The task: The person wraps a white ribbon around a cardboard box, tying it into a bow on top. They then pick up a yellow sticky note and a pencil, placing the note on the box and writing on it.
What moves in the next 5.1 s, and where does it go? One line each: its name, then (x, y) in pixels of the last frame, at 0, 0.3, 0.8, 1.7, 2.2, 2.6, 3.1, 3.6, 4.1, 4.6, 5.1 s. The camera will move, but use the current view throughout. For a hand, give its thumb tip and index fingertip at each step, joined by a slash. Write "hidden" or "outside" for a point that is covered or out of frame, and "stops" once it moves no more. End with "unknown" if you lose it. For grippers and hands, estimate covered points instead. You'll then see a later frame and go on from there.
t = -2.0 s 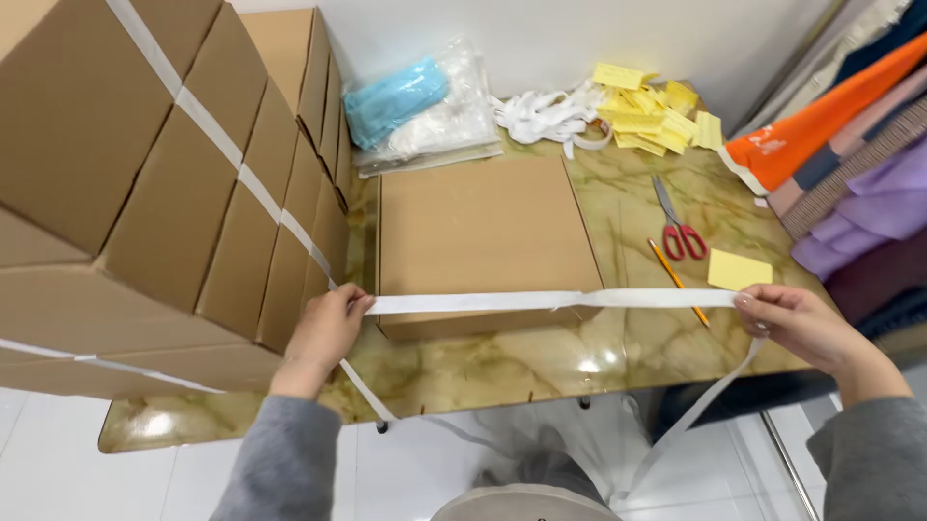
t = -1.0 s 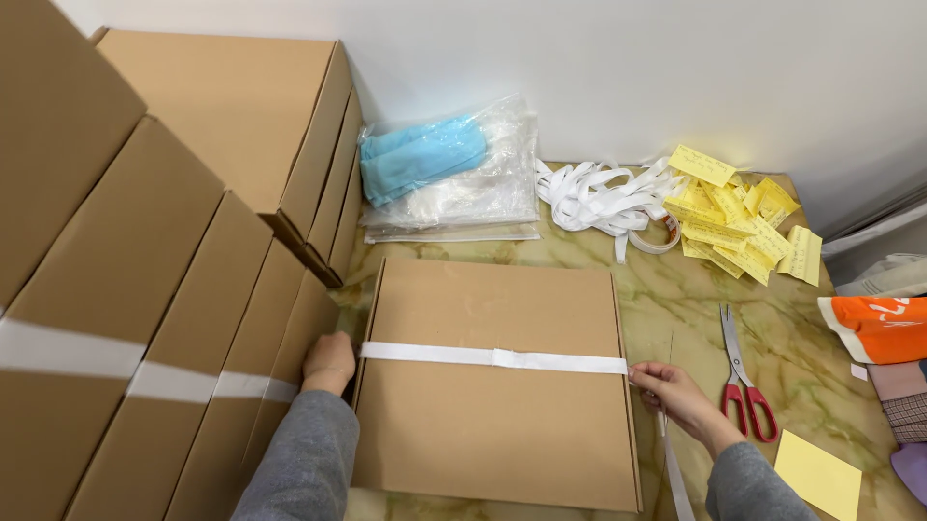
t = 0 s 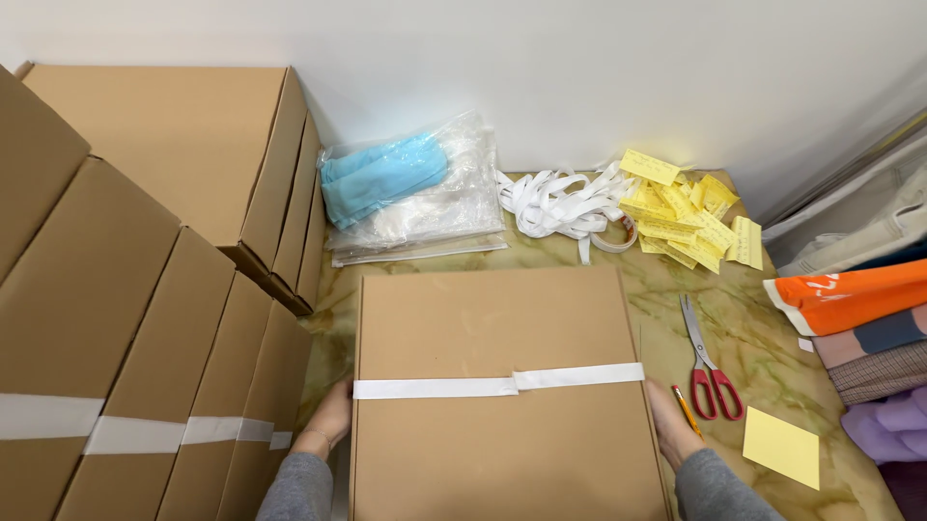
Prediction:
flat brown cardboard box: (504, 398) (521, 352) (516, 407) (502, 456) stops
long white ribbon: (513, 382) (541, 358) (529, 389) (516, 471) (484, 479) (490, 482) (510, 488) (514, 492) (514, 496) (523, 489) (542, 446)
left hand: (374, 392)/(379, 373) (361, 344)/(366, 310) (364, 406)/(368, 377) (490, 493)/(493, 447) (500, 492)/(477, 446) (475, 491)/(472, 489) (490, 499)/(491, 489) (505, 507)/(507, 499) (507, 487)/(513, 489) (513, 496)/(518, 489) (392, 476)/(383, 495)
right hand: (623, 381)/(614, 385) (667, 327)/(654, 325) (650, 374)/(637, 376) (555, 445)/(540, 422) (493, 476)/(492, 465) (511, 477)/(508, 470) (520, 474)/(520, 467) (520, 498)/(516, 471) (524, 502)/(522, 490) (536, 503)/(529, 492) (640, 423)/(637, 428)

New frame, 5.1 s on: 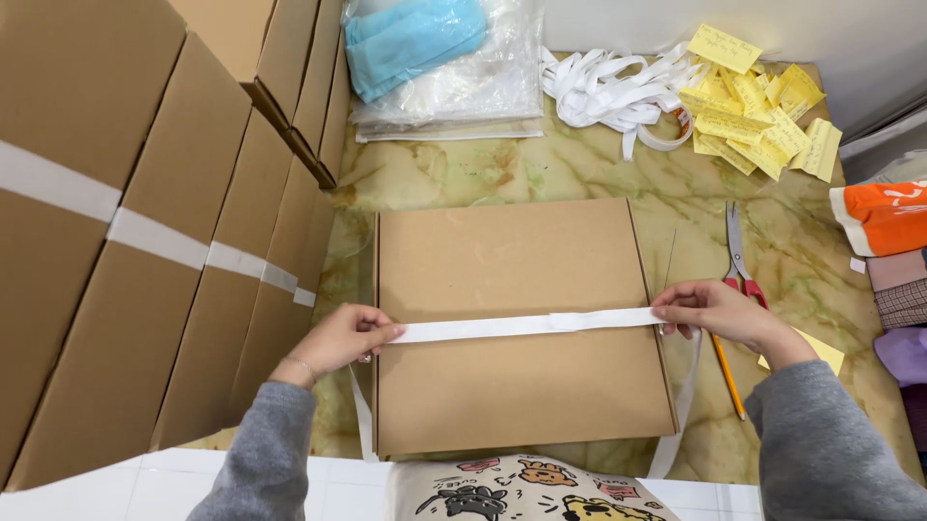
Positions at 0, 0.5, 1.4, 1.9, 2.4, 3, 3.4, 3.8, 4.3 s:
flat brown cardboard box: (517, 324) (517, 324) (517, 324) (519, 328) (541, 236) (527, 318) stops
long white ribbon: (550, 323) (534, 303) (518, 313) (521, 309) (536, 293) (674, 399) (697, 289) (677, 272) (539, 331)
left hand: (403, 331)/(394, 346) (365, 311)/(364, 300) (371, 325)/(378, 313) (379, 330)/(386, 311) (378, 261)/(374, 218) (406, 311)/(414, 305) (340, 302)/(333, 303) (391, 291)/(383, 324) (639, 262)/(610, 277)
right hand: (654, 314)/(649, 319) (652, 303)/(647, 295) (648, 308)/(644, 303) (635, 313)/(629, 321) (709, 264)/(702, 253) (667, 307)/(656, 299) (732, 284)/(728, 277) (686, 255)/(685, 228) (551, 271)/(556, 223)

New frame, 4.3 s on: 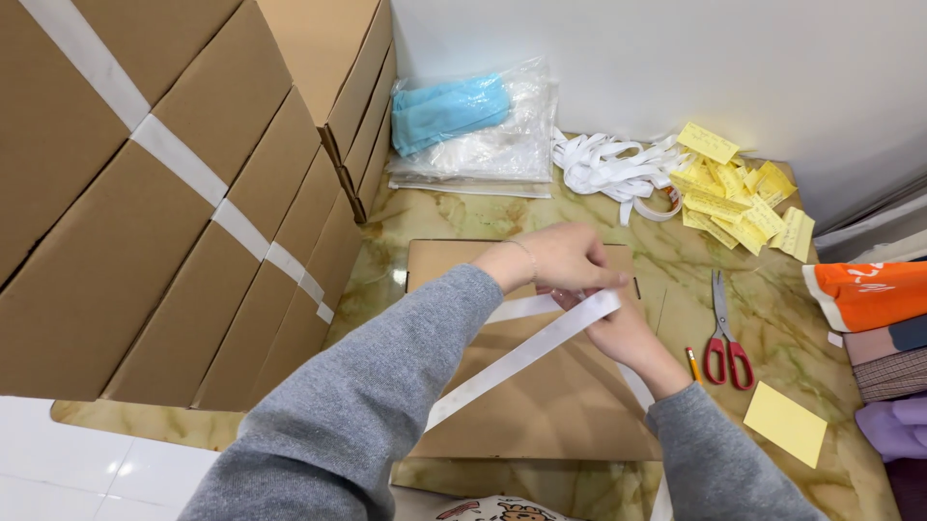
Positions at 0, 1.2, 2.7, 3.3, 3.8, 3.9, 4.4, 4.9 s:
long white ribbon: (536, 344) (531, 335) (481, 321) (510, 318) (526, 322) (528, 334) (522, 345) (521, 345)
left hand: (621, 284)/(598, 300) (360, 305)/(366, 281) unknown
right hand: (550, 295)/(556, 257) (671, 300)/(629, 300) (724, 192)/(722, 187) (547, 313)/(544, 297) (573, 278)/(573, 281) (563, 266)/(566, 270) (519, 240)/(523, 242) (518, 240)/(516, 241)

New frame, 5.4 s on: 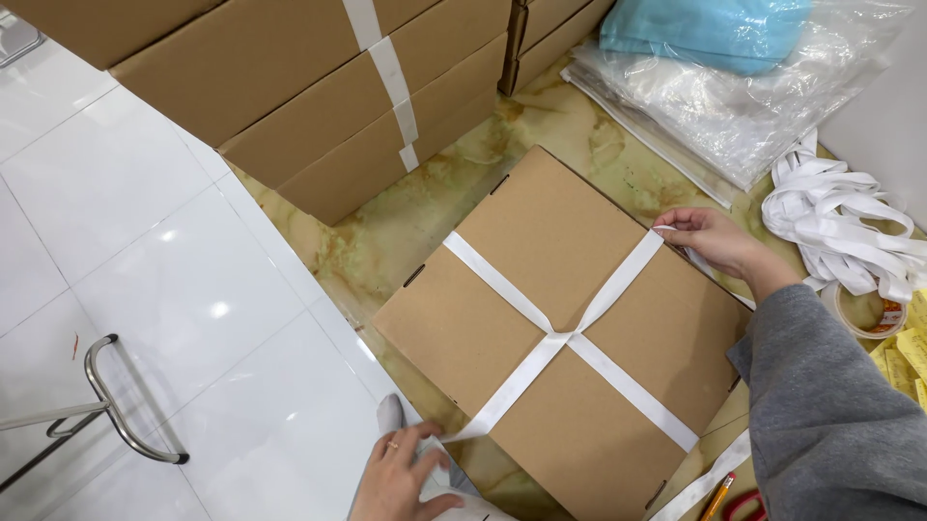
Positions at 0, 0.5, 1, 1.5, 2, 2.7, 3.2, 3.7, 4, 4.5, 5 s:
flat brown cardboard box: (561, 337) (561, 337) (561, 337) (561, 337) (561, 337) (561, 337) (561, 337) (561, 337) (564, 336) (560, 364) (590, 350)
long white ribbon: (562, 337) (563, 339) (567, 340) (568, 339) (569, 342) (582, 335) (575, 334) (575, 335) (573, 338) (562, 370) (598, 371)
left hand: (458, 481)/(437, 452) (474, 444)/(472, 471) (480, 449)/(480, 473) (482, 449)/(480, 476) (480, 448)/(478, 475) (476, 440)/(475, 464) (469, 438)/(470, 462) (484, 447)/(490, 464) (484, 434)/(490, 451) (452, 440)/(448, 430) (423, 402)/(437, 368)
right hand: (656, 233)/(651, 227) (659, 228)/(656, 227) (696, 258)/(673, 237) (656, 294)/(657, 293) (668, 348)/(675, 370) (675, 235)/(689, 245) (689, 216)/(685, 223) (645, 222)/(642, 227) (641, 230)/(637, 235) (642, 276)/(649, 275) (745, 288)/(743, 258)

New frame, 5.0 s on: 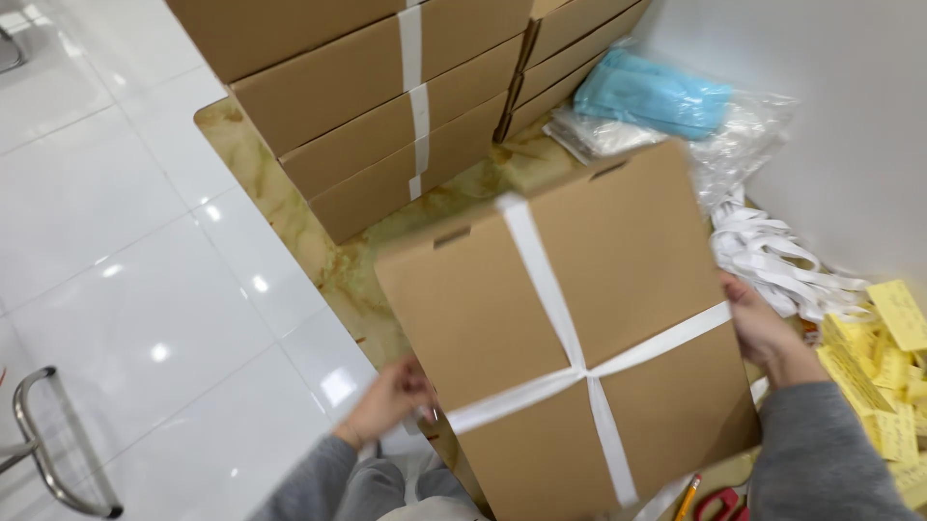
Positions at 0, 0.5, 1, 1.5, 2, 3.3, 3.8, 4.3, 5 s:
flat brown cardboard box: (577, 355) (549, 385) (529, 373) (529, 373) (532, 394) (519, 385) stops
long white ribbon: (584, 373) (546, 361) (525, 351) (520, 359) (446, 318) (508, 424) (490, 484) (514, 494) (485, 440)
left hand: (430, 403)/(442, 372) (393, 301)/(420, 285) (374, 341)/(376, 331) (261, 264)/(280, 256) (497, 234)/(527, 240) (379, 332)/(374, 339) unknown
right hand: (699, 305)/(695, 280) (702, 386)/(698, 393) (650, 421)/(649, 403) (575, 390)/(577, 364) (460, 298)/(445, 301) outside outside outside/(509, 512) (453, 464)/(456, 435)

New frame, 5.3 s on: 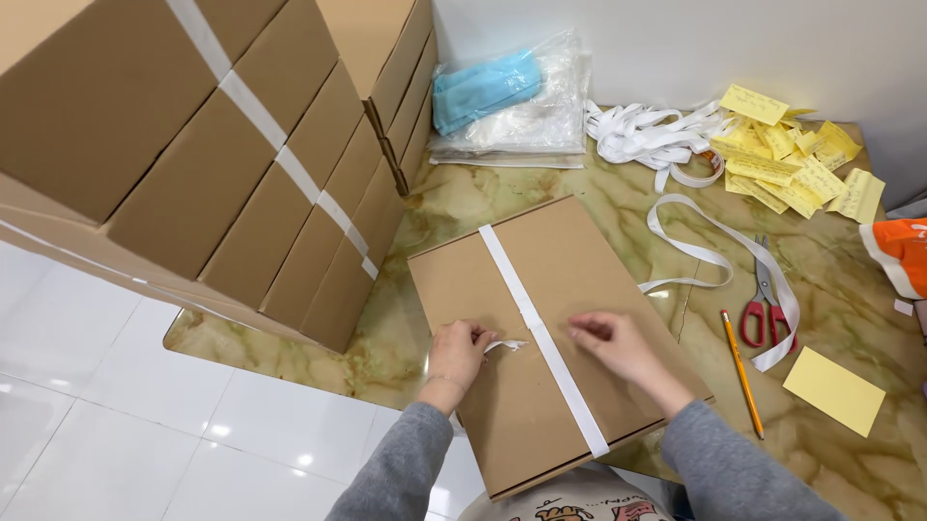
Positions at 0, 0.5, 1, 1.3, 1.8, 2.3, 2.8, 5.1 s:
long white ribbon: (536, 327) (535, 330) (536, 330) (540, 327) (538, 328) (539, 327) (540, 327) (546, 312)
left hand: (495, 335)/(491, 341) (497, 345)/(488, 337) (513, 337)/(508, 327) (529, 330)/(525, 324) (519, 340)/(523, 338) (533, 344)/(536, 337) (533, 348)/(541, 337) (491, 333)/(496, 310)
right hand: (569, 335)/(569, 320) (539, 339)/(548, 331) (540, 333)/(545, 334) (543, 329)/(549, 333) (542, 332)/(546, 336) (539, 331)/(545, 332) (551, 325)/(541, 306) (680, 210)/(691, 196)

